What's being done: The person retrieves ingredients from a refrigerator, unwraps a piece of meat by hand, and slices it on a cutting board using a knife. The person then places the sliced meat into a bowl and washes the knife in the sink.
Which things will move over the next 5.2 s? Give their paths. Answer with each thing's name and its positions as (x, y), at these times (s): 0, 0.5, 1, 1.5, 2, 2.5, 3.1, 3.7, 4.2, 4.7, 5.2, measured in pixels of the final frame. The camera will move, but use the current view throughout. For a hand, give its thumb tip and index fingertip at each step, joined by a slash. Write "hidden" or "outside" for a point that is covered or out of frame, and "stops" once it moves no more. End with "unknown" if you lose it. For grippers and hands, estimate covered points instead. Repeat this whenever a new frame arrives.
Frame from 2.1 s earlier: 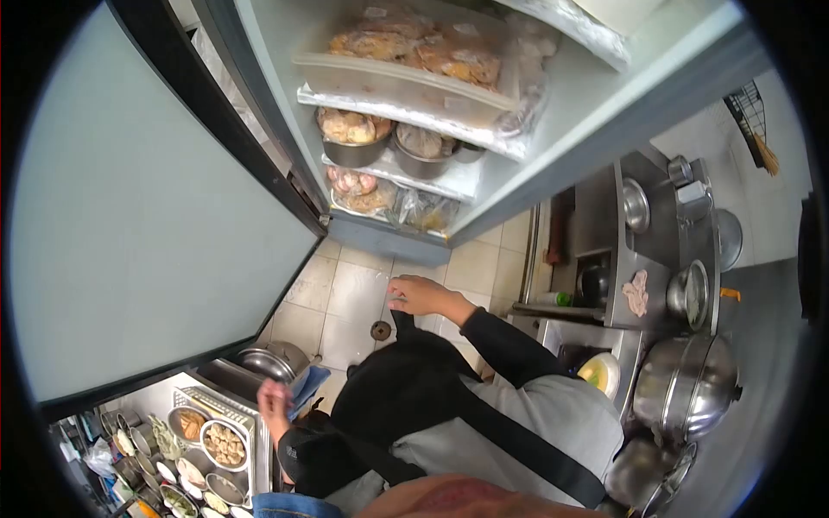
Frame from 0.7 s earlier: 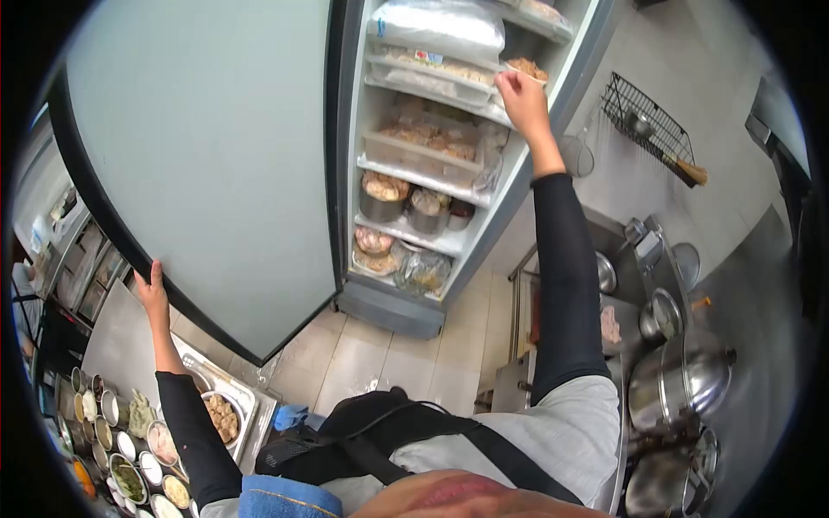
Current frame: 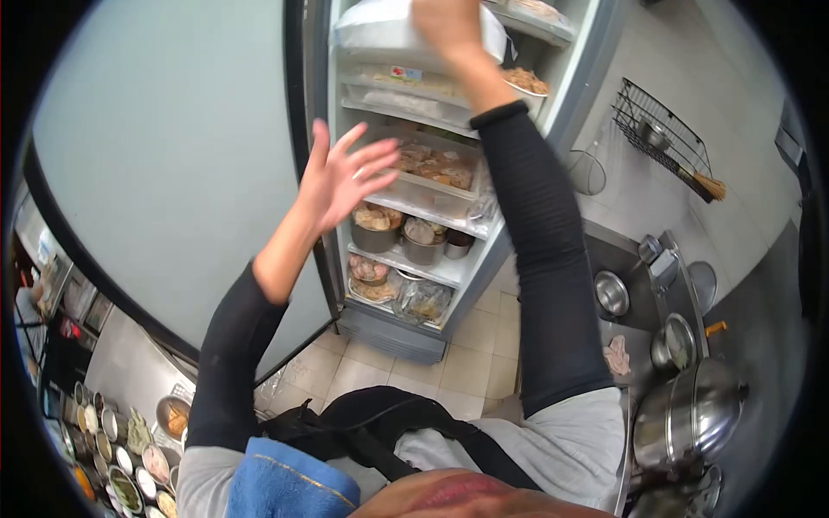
box wrapped in white plastic bag: (414, 32) (377, 187) (496, 328) (616, 341) stops
steel bowl of wrapped orange meat: hidden hidden hidden hidden hidden (404, 276) (400, 335) (369, 381) (357, 388) (355, 385) (349, 381)
steel pot of bagged pink meat: (368, 271) (368, 271) (368, 271) (368, 271) (368, 271) (368, 271) (368, 271) (368, 271) (368, 271) (375, 267) (361, 297)
left hand: (314, 129)/(363, 128) (298, 177)/(350, 154) (470, 281)/(487, 307) (362, 375)/(351, 377) (356, 401)/(348, 399) (342, 434)/(340, 428) (355, 363)/(349, 352) (362, 402)/(361, 396) (352, 409)/(351, 405) (350, 406)/(350, 400) (345, 402)/(344, 397)
right hand: outside (410, 268)/(440, 248) (511, 383)/(506, 368) (621, 349)/(616, 350) (506, 319)/(505, 318) (410, 271)/(407, 268) (413, 355)/(416, 348) (398, 361)/(399, 357) (388, 312)/(396, 294) (376, 271)/(374, 270) (376, 298)/(373, 299)

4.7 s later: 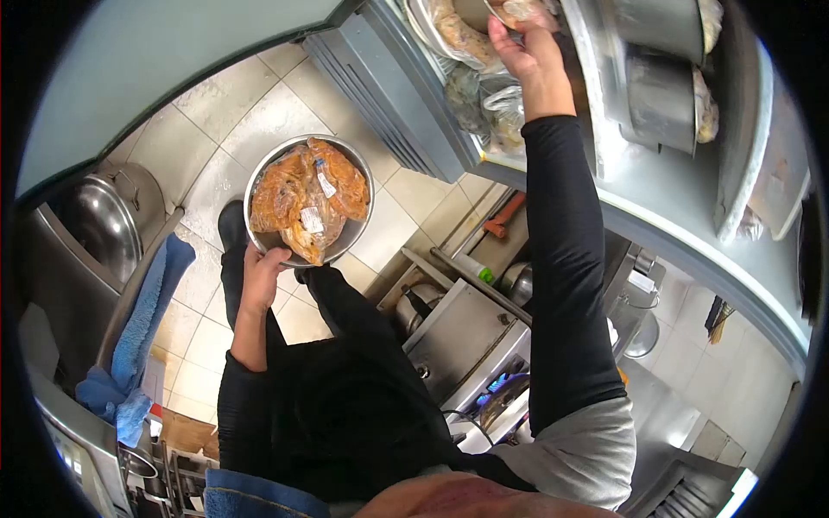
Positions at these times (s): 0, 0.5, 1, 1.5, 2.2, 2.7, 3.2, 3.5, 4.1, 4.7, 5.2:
steel bowl of wrapped orange meat: (308, 199) (302, 189) (295, 200) (296, 202) (292, 204) (292, 204) (291, 203) (290, 201) (284, 198) (247, 254) (266, 237)
steel pot of bagged pink meat: (523, 13) (480, 39) (441, 182) (437, 185) (432, 189) (430, 192) (427, 200) (436, 200) (463, 150) (511, 51) (524, 1)
left hand: (285, 252)/(283, 229) (277, 246)/(274, 223) (282, 249)/(276, 231) (281, 250)/(275, 231) (281, 249)/(272, 230) (279, 248)/(272, 230) (279, 249)/(272, 228) (277, 248)/(271, 229) (267, 254)/(265, 232) (238, 318)/(232, 283) (255, 300)/(250, 269)
right hand: (516, 19)/(511, 11) (510, 72)/(494, 64) (479, 198)/(472, 184) (470, 203)/(466, 190) (463, 208)/(458, 194) (461, 211)/(456, 197) (459, 220)/(458, 207) (468, 222)/(464, 212) (488, 183)/(488, 182) (538, 86)/(528, 90) (523, 20)/(525, 17)

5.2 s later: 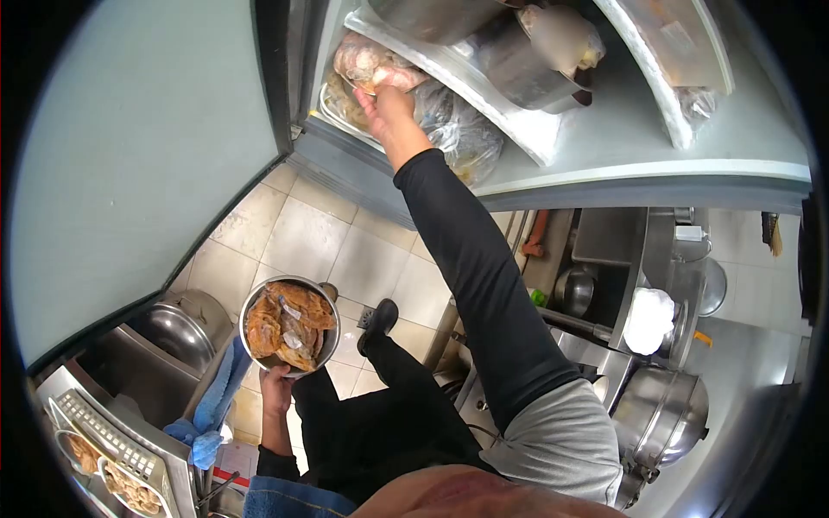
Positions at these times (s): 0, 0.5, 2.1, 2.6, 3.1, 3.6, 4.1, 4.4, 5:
steel bowl of wrapped orange meat: (290, 325) (294, 294) hidden hidden hidden hidden hidden hidden hidden
steel pot of bagged pink meat: (376, 65) (368, 81) (368, 81) (368, 81) (368, 81) (368, 81) (368, 81) (368, 81) hidden
left hand: (285, 368)/(280, 349) (298, 338)/(300, 324) unknown
right hand: (375, 86)/(382, 78) (416, 173)/(412, 166) (321, 452)/(303, 413) unknown

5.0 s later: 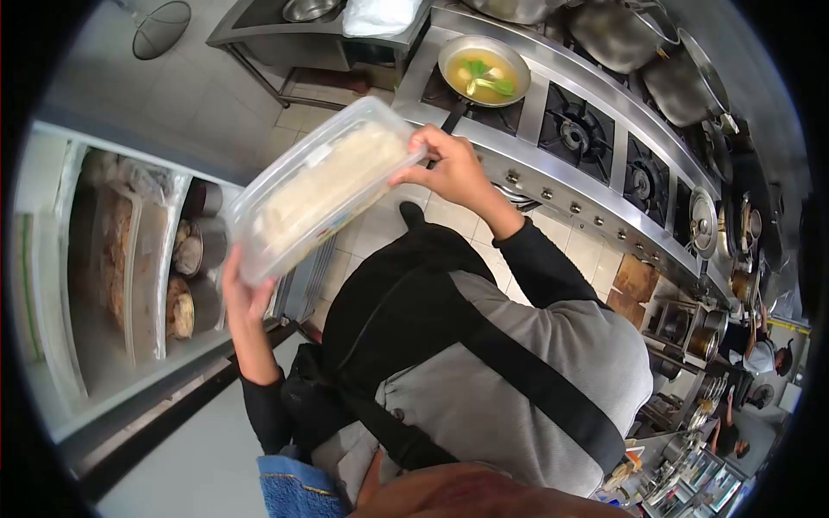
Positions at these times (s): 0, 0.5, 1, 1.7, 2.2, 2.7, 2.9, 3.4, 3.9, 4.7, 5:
clear plastic box of dumplings: (326, 189) (372, 19) outside stops
clear plastic lid: (324, 184) (370, 23) outside outside outside outside outside outside outside outside outside
left hand: (235, 246)/(252, 230) (312, 13)/(314, 12) outside outside outside outside outside outside outside outside outside
right hand: (391, 182)/(414, 151) (438, 26)/(443, 19) outside outside outside outside outside outside (326, 3)/outside outside outside

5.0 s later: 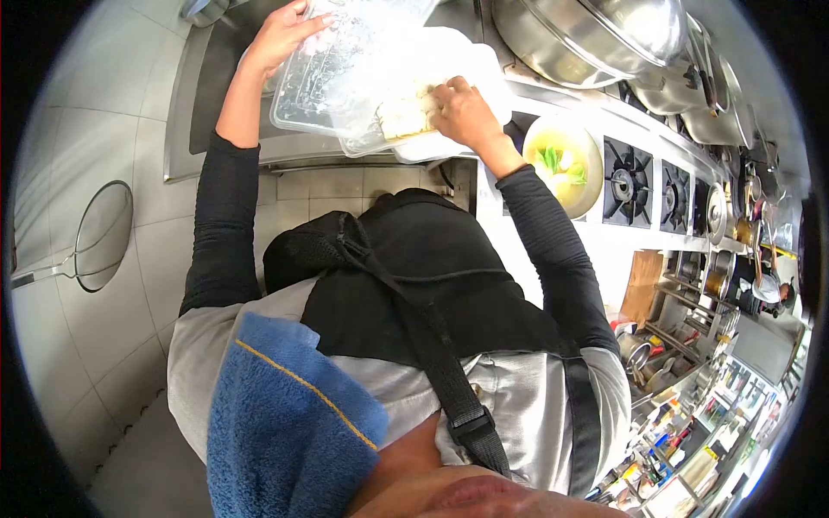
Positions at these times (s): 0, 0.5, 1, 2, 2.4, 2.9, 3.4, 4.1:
clear plastic box of dumplings: (417, 104) (417, 104) (417, 104) (417, 104) (417, 104) (417, 104) (418, 99) (512, 184)
clear plastic lid: (350, 58) (414, 95) (412, 87) (412, 87) (412, 87) (412, 87) (417, 95) (504, 172)
handful of pale dumplings: (438, 101) (517, 124) (480, 81) (515, 132) (499, 127) (555, 180) (548, 179) hidden
left hand: (328, 20)/(334, 9) (429, 60)/(440, 43) (489, 93)/(487, 70) (505, 111)/(507, 116) (512, 127)/(521, 124) (530, 159)/(530, 160) (336, 105)/(337, 107) (436, 101)/(449, 95)
right hand: (440, 112)/(440, 92) (519, 108)/(516, 103) (497, 79)/(490, 67) (511, 138)/(512, 123) (544, 174)/(551, 178) (549, 177)/(548, 165) (538, 115)/(539, 114) (636, 233)/(593, 204)

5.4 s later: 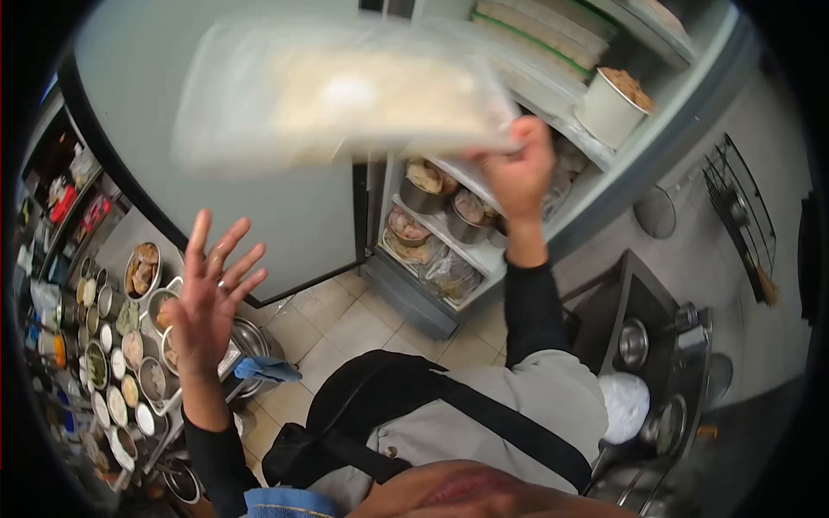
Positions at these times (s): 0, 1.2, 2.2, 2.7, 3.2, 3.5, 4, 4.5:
clear plastic box of dumplings: (350, 101) (485, 99) hidden hidden hidden hidden hidden hidden
clear plastic lid: (350, 78) (492, 78) hidden hidden hidden hidden hidden hidden
small blue cloth: (246, 369) (246, 369) (264, 363) (275, 368) (261, 360) stops
left hand: (171, 301)/(215, 228) (250, 388)/(253, 387) (266, 379)/(266, 383) (276, 375)/(278, 375) (272, 383)/(273, 378) (265, 401)/(266, 392) stops
right hand: (462, 146)/(503, 139) (330, 327)/(330, 323) (274, 384)/(277, 366) (366, 445)/(368, 447) (381, 451)/(388, 452) (372, 420)/(387, 418) (372, 444)/(387, 442) (363, 439)/(378, 436)

